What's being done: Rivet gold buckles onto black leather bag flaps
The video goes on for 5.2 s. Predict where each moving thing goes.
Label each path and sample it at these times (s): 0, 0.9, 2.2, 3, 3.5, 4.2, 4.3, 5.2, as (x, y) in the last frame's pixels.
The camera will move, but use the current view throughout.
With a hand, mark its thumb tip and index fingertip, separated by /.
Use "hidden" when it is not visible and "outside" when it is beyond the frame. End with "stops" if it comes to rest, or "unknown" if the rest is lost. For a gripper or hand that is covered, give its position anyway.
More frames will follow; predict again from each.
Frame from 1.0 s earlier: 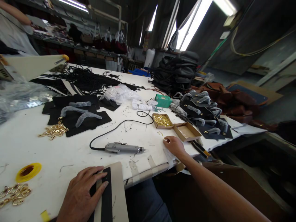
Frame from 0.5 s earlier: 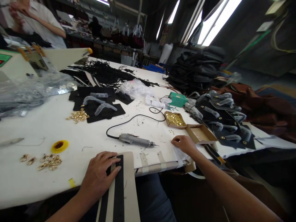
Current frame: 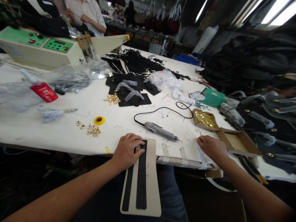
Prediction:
gray corded electric screwdriver: (160, 131) (160, 131) (160, 131) (160, 128) (172, 123) (160, 127) (160, 127) (156, 128)
right hand: (200, 139)/(201, 144) (146, 145)/(146, 148) (144, 145)/(145, 147) (158, 130)/(158, 126) (153, 127)/(156, 128) (141, 131)/(145, 133) (140, 132)/(144, 133) (138, 131)/(143, 137)

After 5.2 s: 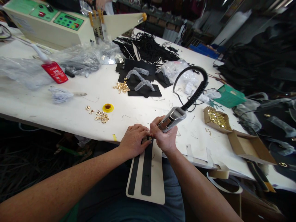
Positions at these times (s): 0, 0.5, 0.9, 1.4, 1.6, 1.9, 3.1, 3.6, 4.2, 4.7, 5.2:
black leather bag flap with beige backing: (146, 170) (146, 167) (149, 166) (149, 166) (154, 171) (153, 185) (90, 177) (85, 188) (76, 208) (104, 187) (102, 185)
gold buckle: hidden hidden hidden hidden hidden hidden (101, 118) (101, 116) (92, 163) (101, 178) (105, 181)
small gold screw rivet: hidden hidden (152, 140) (152, 140) (155, 143) (140, 149) hidden hidden hidden hidden hidden
left hand: (149, 141)/(151, 136) (149, 141)/(150, 135) (150, 142)/(152, 137) (150, 142)/(152, 137) (150, 142)/(152, 138) (143, 212)/(147, 178) (72, 168)/(88, 160) unknown
right hand: (150, 122)/(154, 130) (148, 131)/(153, 131) (163, 121)/(165, 115) (173, 182)/(162, 178) (168, 203)/(156, 190) (170, 198)/(159, 197) (103, 120)/(105, 122) (105, 119)/(106, 122) (93, 169)/(104, 163) (103, 184)/(100, 186) (109, 184)/(107, 189)

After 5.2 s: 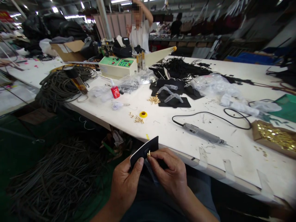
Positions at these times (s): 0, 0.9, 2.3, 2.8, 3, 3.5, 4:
black leather bag flap with beige backing: (145, 158) (146, 158) (171, 173) (197, 184) (197, 181) (192, 171) (195, 175)
small gold screw rivet: hidden hidden hidden (200, 207) (200, 202) (193, 187) (196, 192)
left hand: (142, 159)/(143, 154) (143, 162)/(145, 155) (160, 160)/(162, 155) (182, 156)/(181, 155) (186, 155)/(181, 155) (184, 148)/(180, 149) (188, 146)/(185, 145)
right hand: (151, 156)/(149, 159) (151, 158)/(151, 162) (172, 163)/(166, 162) (196, 164)/(189, 163) (196, 160)/(189, 160) (189, 152)/(187, 155) (192, 147)/(192, 153)

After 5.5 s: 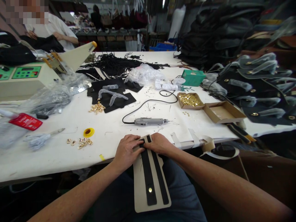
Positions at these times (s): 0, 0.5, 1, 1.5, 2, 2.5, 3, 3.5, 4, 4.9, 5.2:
black leather bag flap with beige backing: (150, 175) (149, 167) (148, 160) (147, 159) (150, 172) (149, 174) stops
gray corded electric screwdriver: (150, 121) (150, 121) (150, 121) (150, 121) (150, 121) (150, 121) (150, 121) (150, 121) (150, 121) (149, 122) (154, 110)
right hand: (146, 145)/(149, 147) (177, 132)/(176, 131) (205, 123)/(203, 122) (198, 122)/(196, 123) (195, 120)/(196, 123) (187, 122)/(188, 123) (143, 144)/(144, 147) (143, 145)/(144, 146) (143, 145)/(145, 146) (149, 125)/(148, 119) (152, 113)/(151, 113)

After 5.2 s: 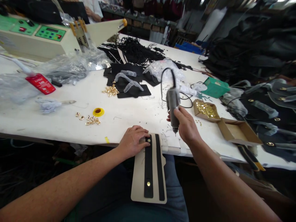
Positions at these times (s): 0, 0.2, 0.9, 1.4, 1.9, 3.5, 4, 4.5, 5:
gray corded electric screwdriver: (173, 108) (183, 112) (166, 117) (162, 118) (165, 121) (163, 121) (163, 120) (165, 123) (166, 125)
small gold screw rivet: (148, 184) (148, 184) (148, 183) (148, 183) (147, 183) (148, 182) (149, 183) (150, 184) (156, 185)
right hand: (172, 111)/(169, 110) (170, 110)/(170, 114) (149, 121)/(154, 129) (145, 124)/(150, 133) (148, 126)/(151, 132) (145, 128)/(151, 131) (147, 125)/(151, 132) unknown

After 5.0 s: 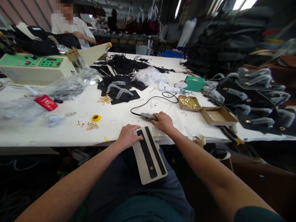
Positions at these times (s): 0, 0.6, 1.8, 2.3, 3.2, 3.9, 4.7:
black leather bag flap with beige backing: (148, 155) (145, 150) (135, 143) (135, 143) (139, 153) (143, 149) (139, 149)
gold buckle: hidden hidden (139, 154) (142, 155) (140, 162) (145, 158) hidden
left hand: (142, 137)/(141, 128) (143, 150)/(144, 150) (132, 144)/(135, 138) (133, 146)/(134, 141) (136, 148)/(140, 150) (139, 147)/(141, 143) (133, 139)/(136, 135)
right hand: (151, 120)/(153, 115) (151, 153)/(148, 149) (160, 159)/(150, 153) (144, 155)/(144, 155) (141, 163)/(141, 165) (156, 145)/(158, 144) (152, 140)/(151, 132)

